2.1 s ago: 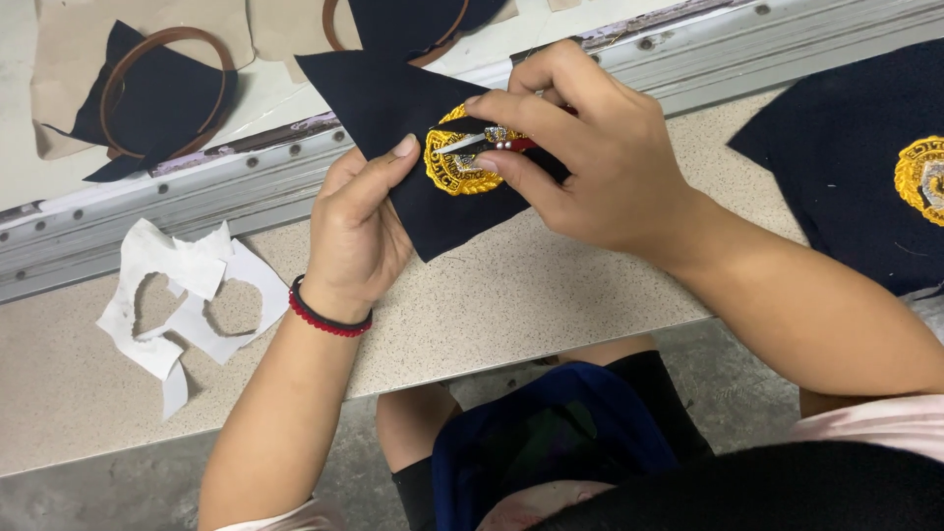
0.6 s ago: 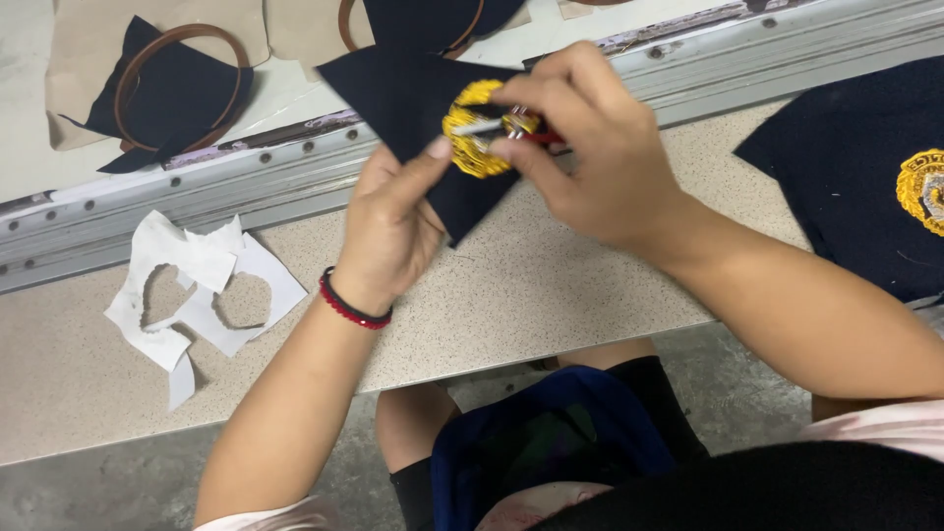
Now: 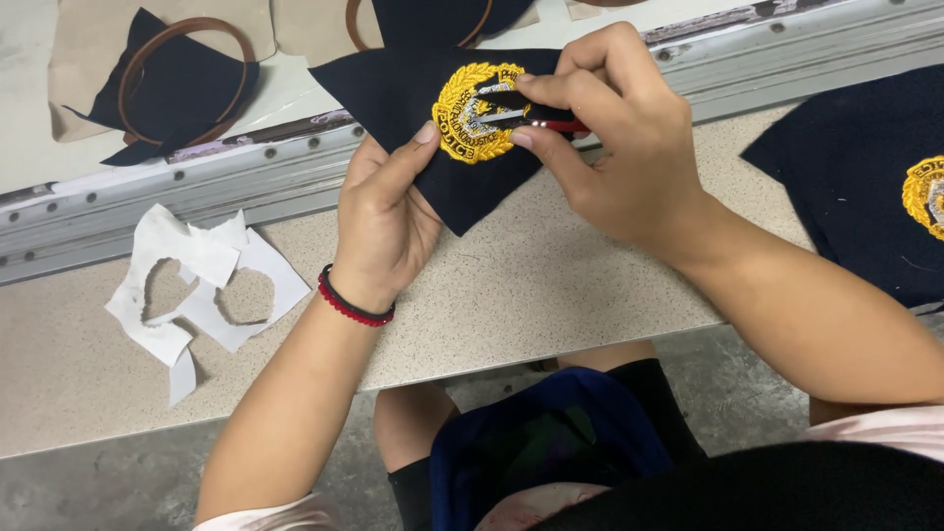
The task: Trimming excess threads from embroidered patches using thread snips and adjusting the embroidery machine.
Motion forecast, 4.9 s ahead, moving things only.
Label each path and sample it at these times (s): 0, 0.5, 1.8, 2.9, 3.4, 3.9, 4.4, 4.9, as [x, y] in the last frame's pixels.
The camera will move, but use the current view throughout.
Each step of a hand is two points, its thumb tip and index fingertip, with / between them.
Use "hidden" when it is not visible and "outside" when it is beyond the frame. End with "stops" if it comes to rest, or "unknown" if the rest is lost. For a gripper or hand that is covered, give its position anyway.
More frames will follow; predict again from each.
left hand: [430, 132]/[436, 93] [434, 135]/[442, 99] [434, 135]/[439, 91] [441, 140]/[440, 100] stops
right hand: [516, 120]/[526, 84] [516, 117]/[531, 81] [511, 126]/[525, 90] [506, 129]/[522, 95] [507, 129]/[521, 91] [509, 129]/[519, 91] [507, 136]/[518, 97] [505, 136]/[516, 99]

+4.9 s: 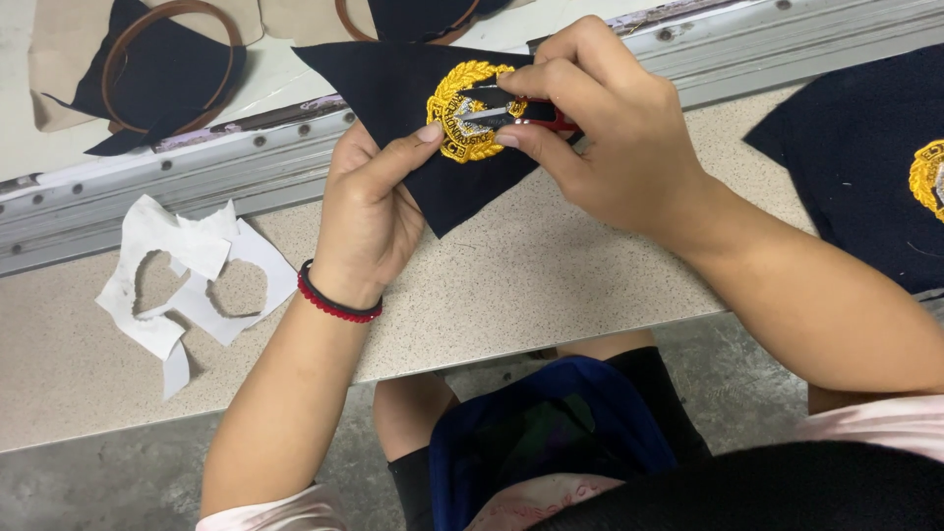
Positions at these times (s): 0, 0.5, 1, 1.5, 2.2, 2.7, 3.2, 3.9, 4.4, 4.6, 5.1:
navy fabric with gold embroidered badge: [444, 118] [450, 121] [453, 126] [448, 126] [444, 118] [457, 141] [452, 137] [451, 132] [445, 125] stops
red-handled thread snips: [519, 111] [513, 115] [509, 119] [506, 125] [507, 120] [523, 112] [519, 124] [507, 126] stops
left hand: [437, 131]/[439, 90] [437, 132]/[443, 95] [438, 133]/[445, 94] [432, 135]/[443, 96] [415, 122]/[420, 86] [424, 122]/[438, 100] [424, 121]/[431, 97] [427, 122]/[430, 97] stops
right hand: [500, 122]/[511, 81] [505, 115]/[512, 95] [505, 115]/[520, 113] [505, 120]/[527, 120] [504, 112]/[547, 127] [503, 120]/[520, 83] [504, 137]/[514, 100] [503, 125]/[522, 126] [502, 138]/[513, 109] stops

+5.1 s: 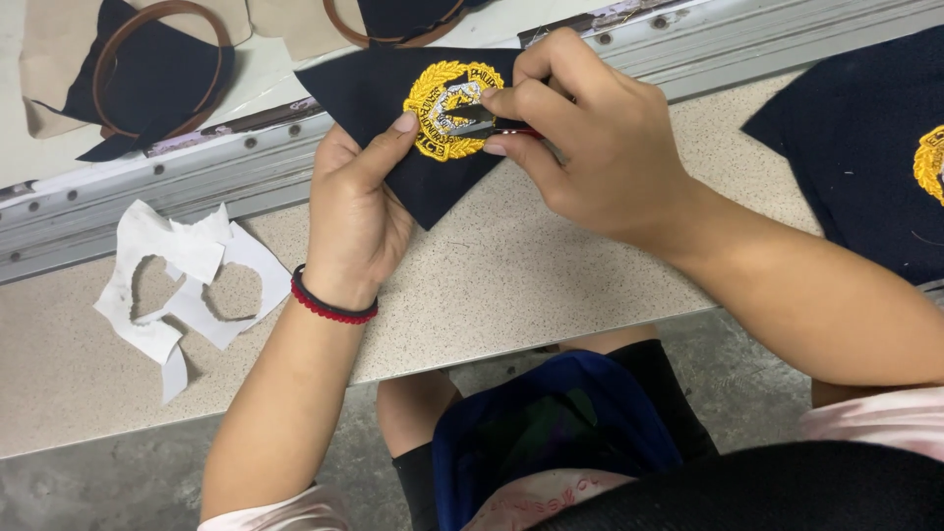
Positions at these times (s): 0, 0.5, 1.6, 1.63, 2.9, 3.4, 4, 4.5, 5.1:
navy fabric with gold embroidered badge: [432, 119] [438, 127] [440, 132] [440, 132] [437, 133] [437, 132] [439, 133] [441, 133] [444, 140]
red-handled thread snips: [499, 124] [495, 131] [494, 152] [494, 152] stops
left hand: [411, 122]/[412, 90] [420, 127]/[422, 95] [420, 125]/[422, 100] [420, 125]/[423, 102] [428, 132]/[431, 107] [429, 134]/[433, 110] [429, 132]/[433, 111] [430, 131]/[433, 109] [437, 139]/[444, 124]
right hand: [488, 126]/[497, 104] [485, 141]/[487, 105] [480, 169]/[489, 130] [481, 170]/[490, 131] [484, 164]/[488, 129] [480, 167]/[487, 128] [482, 168]/[489, 133] [484, 164]/[489, 134] [487, 160]/[490, 141]

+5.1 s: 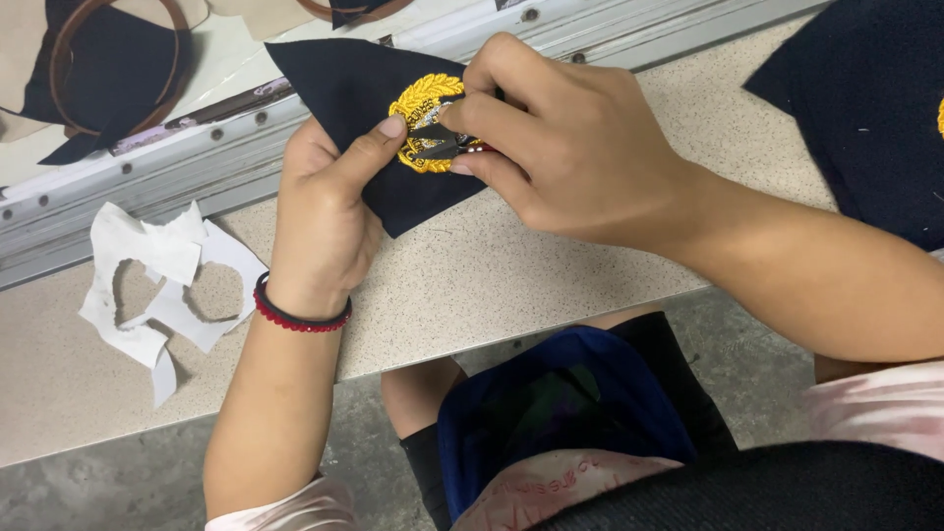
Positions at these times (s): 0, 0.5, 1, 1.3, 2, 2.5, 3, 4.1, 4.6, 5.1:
navy fabric with gold embroidered badge: [409, 124] [414, 107] [406, 95] [399, 95] [399, 96] [401, 86] [401, 86] [389, 85] [391, 88] [399, 91]
red-handled thread snips: [462, 143] [460, 126] [463, 110] [462, 113] [460, 117] [459, 111] [444, 120] [461, 118] stops
left hand: [400, 124]/[407, 106] [373, 102]/[390, 77] [361, 97]/[373, 66] [358, 96]/[366, 66] [361, 97]/[368, 65] [353, 96]/[364, 56] [340, 97]/[363, 60] [337, 95]/[351, 54] [339, 95]/[355, 56] [341, 94]/[365, 54]
right hand: [457, 143]/[457, 123] [454, 131]/[451, 100] [457, 122]/[449, 85] [456, 122]/[448, 90] [457, 126]/[447, 92] [451, 114]/[448, 87] [447, 104]/[485, 127] [453, 126]/[436, 87] stops

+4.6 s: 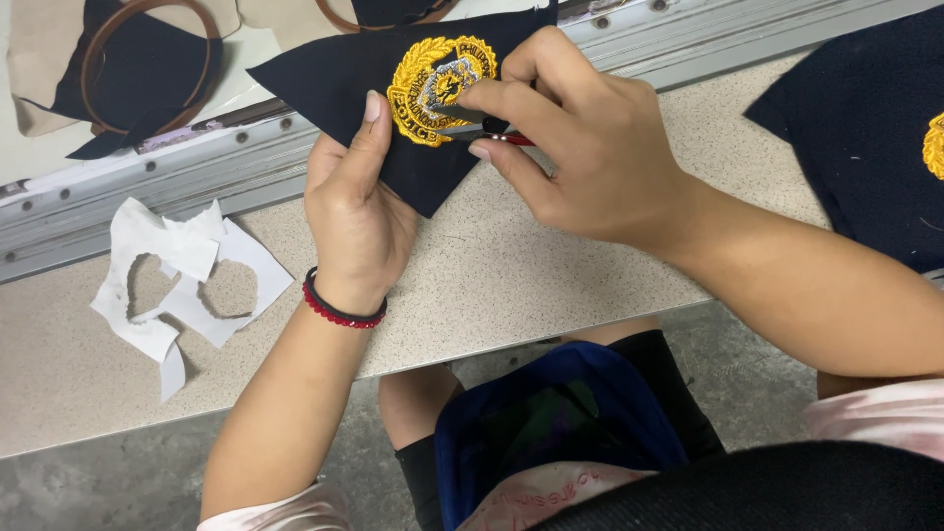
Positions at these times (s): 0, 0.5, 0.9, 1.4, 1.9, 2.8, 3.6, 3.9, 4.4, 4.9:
navy fabric with gold embroidered badge: [422, 97] [428, 101] [437, 117] [434, 118] [431, 118] [432, 124] [435, 125] [435, 125] [436, 127] [446, 134]
red-handled thread snips: [487, 128] [486, 126] [495, 117] [486, 131] [484, 141] [485, 150] [483, 159] [483, 159] [483, 162] [474, 174]
left hand: [375, 101]/[391, 67] [376, 101]/[399, 66] [377, 99]/[400, 89] [381, 101]/[397, 79] [384, 103]/[402, 82] [425, 165]/[405, 145] [426, 169]/[409, 144] [424, 176]/[405, 150] [424, 174]/[407, 153] [433, 179]/[412, 166]
right hand: [478, 132]/[468, 97] [478, 131]/[465, 100] [481, 126]/[477, 86] [478, 140]/[470, 101] [478, 148]/[467, 114] [482, 158]/[466, 124] [483, 163]/[466, 134] [480, 164]/[465, 133] [484, 161]/[467, 135] [481, 167]/[468, 144]

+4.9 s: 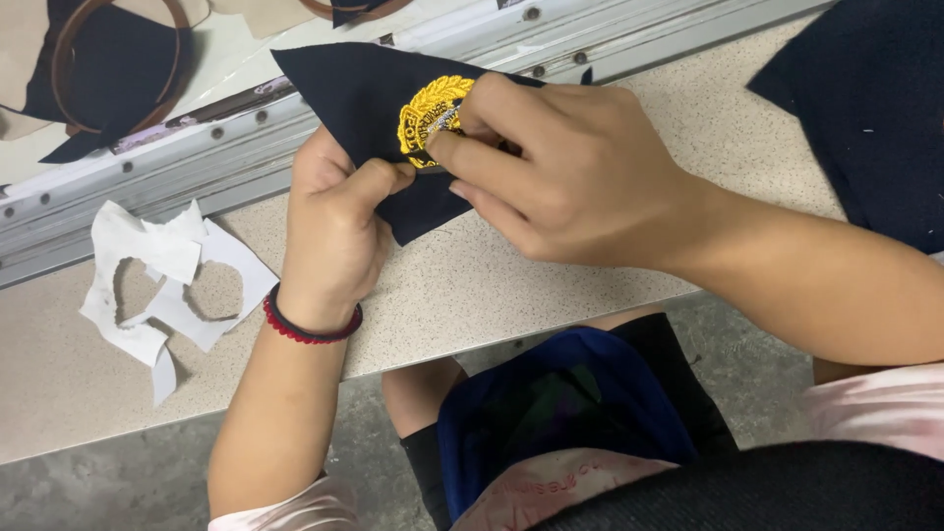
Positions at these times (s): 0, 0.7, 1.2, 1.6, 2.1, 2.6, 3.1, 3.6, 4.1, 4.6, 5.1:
navy fabric with gold embroidered badge: [420, 124] [415, 123] [417, 118] [416, 121] [431, 126] [433, 131] [447, 139] [451, 145] [460, 150] stops
red-handled thread snips: [450, 167] [462, 153] [455, 147] [454, 146] [467, 108] [466, 113] [474, 117] [465, 134] stops
left hand: [410, 172]/[385, 160] [405, 172]/[389, 145] [407, 165]/[393, 130] [407, 168]/[395, 129] [417, 171]/[427, 115] [420, 175]/[428, 135] [428, 183]/[451, 132] [429, 183]/[445, 114] [432, 188]/[455, 102] stops
right hand: [458, 159]/[440, 135] [475, 148]/[441, 123] [463, 141]/[438, 114] [467, 138]/[436, 115] [488, 89]/[414, 103] [455, 105]/[418, 117] [465, 135]/[429, 131] [442, 127]/[467, 125] [458, 131]/[477, 128] [451, 136]/[470, 118] [449, 134]/[479, 124]

